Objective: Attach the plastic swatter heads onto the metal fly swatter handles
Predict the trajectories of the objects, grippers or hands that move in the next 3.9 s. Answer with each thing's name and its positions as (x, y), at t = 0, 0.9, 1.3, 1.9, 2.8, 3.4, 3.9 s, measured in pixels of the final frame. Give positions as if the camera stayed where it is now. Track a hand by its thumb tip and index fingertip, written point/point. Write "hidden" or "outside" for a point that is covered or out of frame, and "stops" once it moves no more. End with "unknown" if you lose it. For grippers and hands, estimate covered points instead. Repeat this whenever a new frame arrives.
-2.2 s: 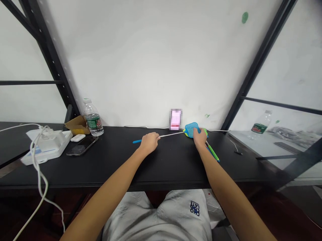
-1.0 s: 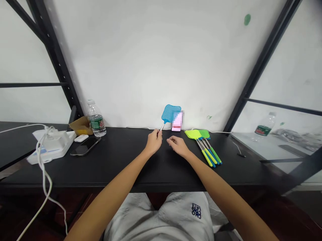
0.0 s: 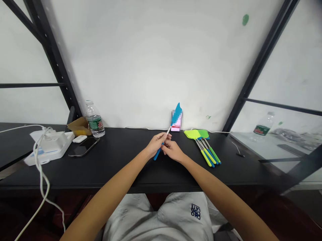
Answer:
blue plastic swatter head: (177, 114) (196, 115) (195, 127) (199, 132) (200, 133) stops
metal swatter handle with blue grip: (163, 143) (202, 136) (208, 147) (210, 150) stops
left hand: (168, 135)/(171, 137) (173, 144)/(171, 145) (172, 145)/(170, 146) stops
right hand: (161, 145)/(163, 150) (199, 133)/(198, 135) (202, 140)/(203, 143) (204, 143)/(207, 144) (197, 145)/(208, 141) (199, 145)/(207, 142) (199, 145)/(206, 144)

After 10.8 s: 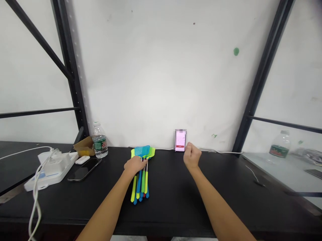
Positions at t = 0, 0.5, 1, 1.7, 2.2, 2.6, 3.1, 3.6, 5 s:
blue plastic swatter head: (142, 151) (137, 150) (137, 151) (139, 147) (152, 148) stops
left hand: (148, 159)/(140, 163) (141, 161)/(140, 164) (140, 161)/(138, 163) (140, 156)/(139, 160) (151, 156)/(149, 162) stops
right hand: (191, 144)/(186, 149) (194, 150)/(192, 155) (189, 150)/(188, 157) (188, 148)/(189, 154) (189, 143)/(190, 149) (189, 134)/(187, 141) (188, 132)/(187, 139) (186, 133)/(187, 139) (186, 138)/(187, 139)

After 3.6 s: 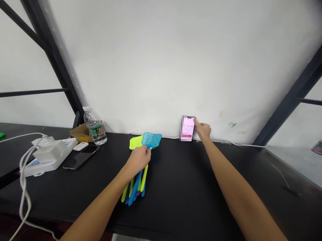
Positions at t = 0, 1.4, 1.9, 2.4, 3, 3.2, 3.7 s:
blue plastic swatter head: (151, 140) (150, 141) (150, 140) (152, 140) (181, 150) (187, 153) (191, 155)
metal swatter handle with blue grip: (138, 174) (138, 175) (139, 175) (138, 176) (159, 184) (163, 183) (172, 178)
left hand: (150, 150)/(147, 157) (150, 149)/(147, 157) (150, 149)/(146, 157) (151, 149)/(147, 157) (177, 161)/(173, 168) (182, 166)/(180, 172) (186, 165)/(184, 169)
right hand: (194, 120)/(195, 128) (193, 127)/(195, 129) unknown

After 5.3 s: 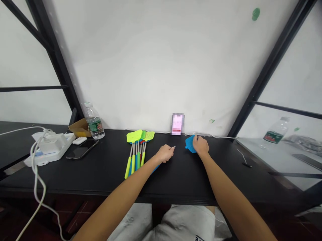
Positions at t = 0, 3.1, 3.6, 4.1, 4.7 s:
metal swatter handle with blue grip: (162, 159) (173, 145) (173, 146) (172, 146) (167, 151)
left hand: (176, 147)/(173, 156) (167, 151)/(165, 150) (167, 150)/(165, 149) (169, 149)/(169, 149) (172, 150)/(170, 151)

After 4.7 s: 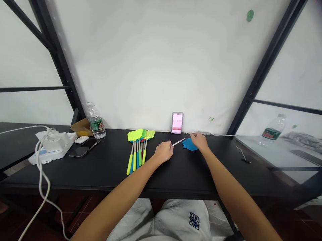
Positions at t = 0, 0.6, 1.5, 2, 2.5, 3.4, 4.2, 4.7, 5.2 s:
blue plastic swatter head: (190, 145) (191, 144) (190, 144) (190, 145) (190, 144) (192, 143) (191, 140) (190, 143) (186, 127)
right hand: (190, 133)/(191, 139) (191, 142)/(198, 141) (191, 142)/(196, 142) (191, 142)/(197, 142) (191, 140)/(197, 142) (194, 135)/(197, 139) (192, 133)/(194, 136) (189, 138)/(195, 140) unknown

